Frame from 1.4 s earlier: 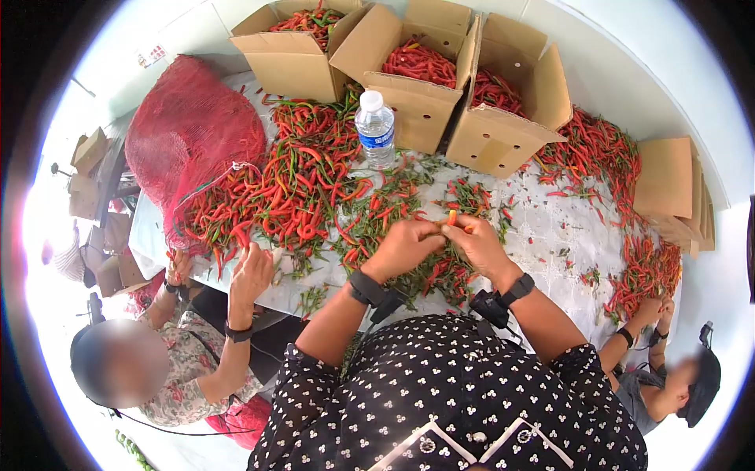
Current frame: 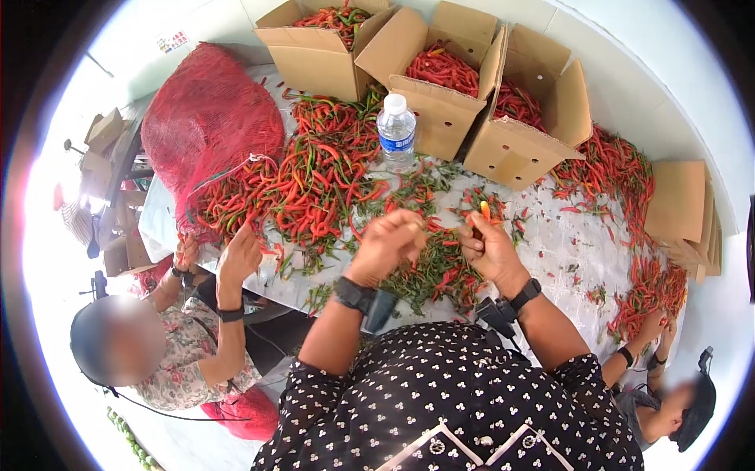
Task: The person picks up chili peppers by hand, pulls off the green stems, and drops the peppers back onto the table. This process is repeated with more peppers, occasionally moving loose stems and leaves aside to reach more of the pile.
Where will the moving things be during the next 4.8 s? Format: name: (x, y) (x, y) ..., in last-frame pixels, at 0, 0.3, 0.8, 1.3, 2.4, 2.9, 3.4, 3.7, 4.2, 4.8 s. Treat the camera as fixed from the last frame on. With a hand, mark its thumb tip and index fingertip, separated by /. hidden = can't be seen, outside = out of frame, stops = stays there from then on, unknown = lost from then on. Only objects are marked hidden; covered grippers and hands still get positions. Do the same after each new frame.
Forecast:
bunch of red and orange chili peppers: (483, 217) (464, 234) (463, 240) (454, 220) (462, 233) (446, 231) (461, 242) (474, 226) (544, 93) hidden
left hand: (415, 220)/(421, 230) (360, 228)/(347, 229) (359, 232)/(353, 223) (423, 215)/(427, 216) (372, 236)/(372, 229) (423, 250)/(418, 244) (442, 241)/(443, 246) (393, 219)/(379, 223) (394, 218)/(396, 209) (426, 230)/(431, 230)
right hand: (475, 214)/(470, 221) (454, 234)/(450, 238) (451, 248)/(452, 252) (439, 230)/(439, 230) (452, 235)/(451, 242) (432, 239)/(426, 238) (446, 247)/(447, 254) (455, 235)/(453, 237) (556, 65)/(557, 60) (443, 232)/(432, 228)

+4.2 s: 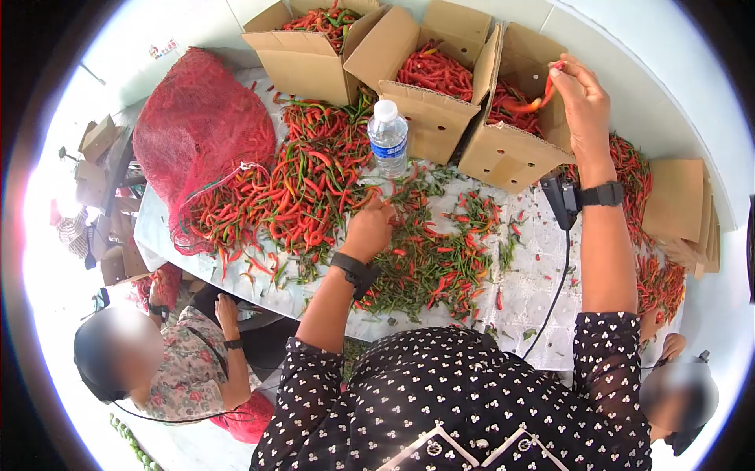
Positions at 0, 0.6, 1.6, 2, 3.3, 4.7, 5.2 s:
bunch of small red chili peppers: hidden (426, 239) (436, 252) (438, 245) (457, 256) (454, 242) (442, 242)
left hand: (388, 225)/(390, 216) (420, 241)/(425, 241) (423, 243)/(430, 238) (429, 237)/(450, 229) (391, 224)/(386, 223) (396, 237)/(387, 234) (422, 257)/(420, 254)
right hand: (555, 68)/(555, 62) (437, 242)/(426, 237) (446, 245)/(439, 246) (441, 245)/(429, 244) (452, 239)/(445, 247) (446, 235)/(444, 243) (431, 242)/(428, 245)

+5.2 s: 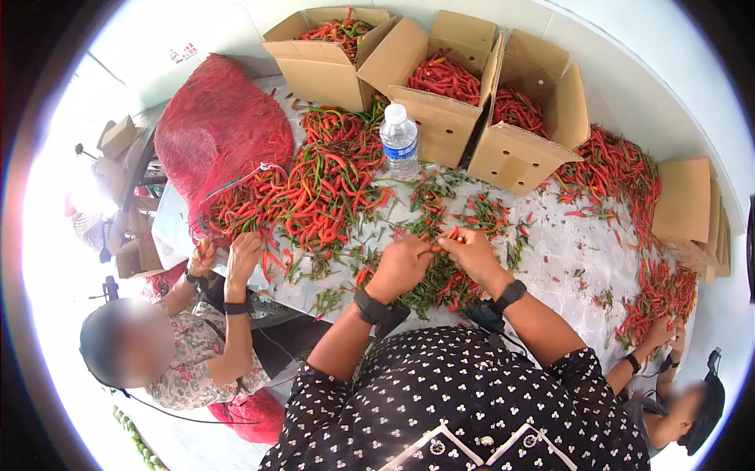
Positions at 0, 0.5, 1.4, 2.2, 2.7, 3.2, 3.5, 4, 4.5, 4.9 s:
bunch of small red chili peppers: (449, 239) (471, 218) (457, 235) (450, 230) (446, 231) (501, 181) hidden hidden hidden hidden
bunch of red and greenish chili peppers: hidden hidden hidden hidden hidden hidden hidden (454, 229) (481, 246) (476, 251)
left hand: (430, 253)/(428, 250) (385, 203)/(376, 199) (414, 221)/(411, 208) (418, 227)/(419, 231) (436, 247)/(434, 246) (386, 195)/(388, 187) (386, 201)/(385, 194) (424, 226)/(421, 226) (439, 243)/(442, 236) (418, 219)/(416, 216)
right hand: (439, 239)/(436, 242) (457, 222)/(454, 226) (443, 234)/(440, 240) (444, 232)/(439, 234) (440, 240)/(439, 238) (485, 185)/(487, 174) (536, 113)/(544, 106) (440, 230)/(439, 227) (481, 230)/(474, 232) (473, 232)/(468, 240)

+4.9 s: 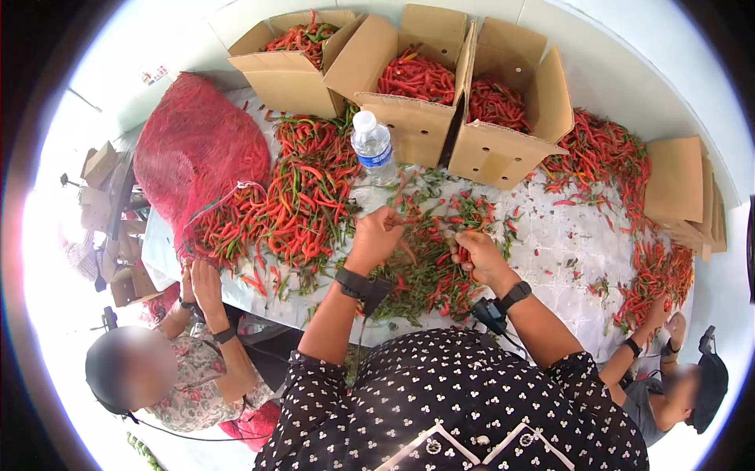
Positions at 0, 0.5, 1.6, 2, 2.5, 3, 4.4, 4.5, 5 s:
bunch of red and greenish chili peppers: (461, 253) (455, 249) (465, 243) (472, 279) hidden hidden (486, 254) (492, 238) (554, 95)
left hand: (399, 226)/(397, 222) (439, 257)/(440, 254) (451, 259)/(448, 253) (457, 268)/(454, 272) (476, 237)/(471, 228) (475, 258)/(471, 250) (379, 281)/(378, 275) (382, 281)/(381, 277) (366, 289)/(365, 285)
right hand: (457, 234)/(453, 243) (445, 249)/(441, 246) (458, 246)/(455, 247) (463, 286)/(461, 280) (569, 368)/(569, 365) (523, 294)/(515, 291) (488, 226)/(469, 232) (495, 213)/(476, 221) (545, 58)/(533, 69)

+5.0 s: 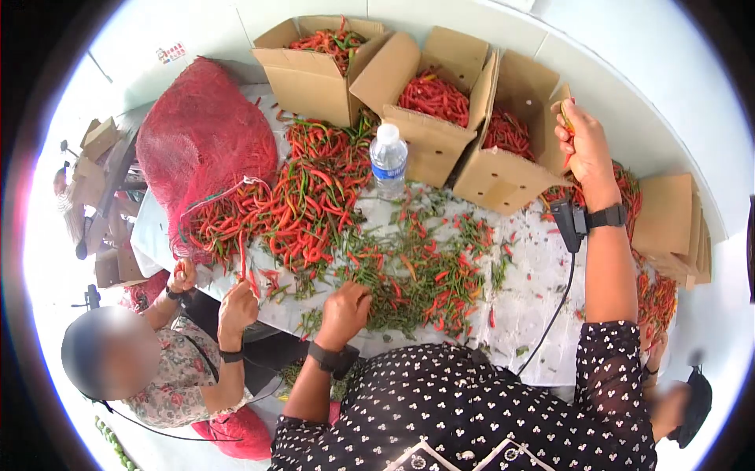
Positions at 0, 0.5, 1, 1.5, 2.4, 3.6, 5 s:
bunch of red and greenish chili peppers: (567, 132) (488, 63) hidden hidden hidden hidden hidden
bunch of red chili peppers: hidden hidden hidden hidden hidden (397, 278) (417, 287)
left hand: (367, 298)/(366, 295) (366, 297)/(365, 294) (362, 297)/(354, 295) (368, 302)/(358, 299) (377, 281)/(370, 277) (401, 290)/(402, 299) (403, 284)/(400, 275)
right hand: (564, 98)/(551, 106) (483, 39)/(472, 43) (483, 239)/(480, 235) (406, 286)/(406, 286) (383, 281)/(386, 280) (402, 279)/(396, 277) (407, 300)/(410, 295)

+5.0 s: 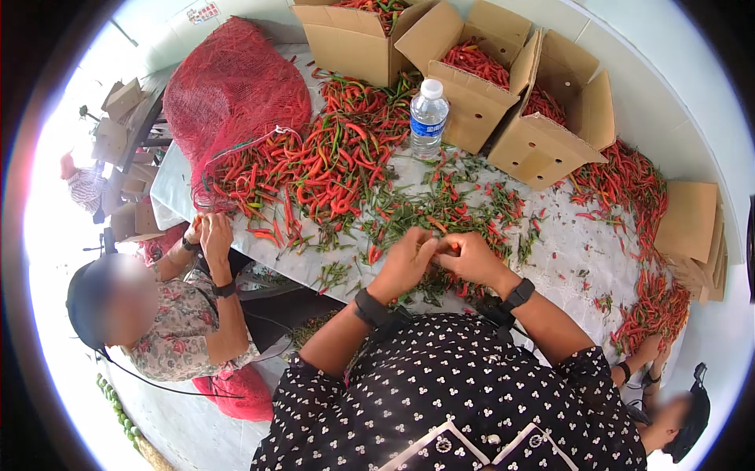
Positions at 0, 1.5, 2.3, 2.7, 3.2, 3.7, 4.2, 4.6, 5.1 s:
bunch of red chili peppers: (446, 246) (444, 235) (473, 241) (544, 173) (511, 166) (433, 224) (470, 189) (529, 25) hidden
left hand: (433, 241)/(429, 233) (426, 251)/(421, 247) (399, 220)/(399, 208) (366, 245)/(367, 240) (389, 214)/(384, 208) (414, 222)/(415, 223) (396, 218)/(397, 229) (364, 238)/(364, 248) (424, 245)/(427, 228)
right hand: (435, 258)/(438, 254) (430, 250)/(437, 247) (471, 217)/(450, 229) (550, 146)/(527, 144) (491, 167)/(481, 170) (416, 231)/(417, 233) (448, 199)/(450, 192) (535, 12)/(529, 8) (485, 232)/(482, 222)

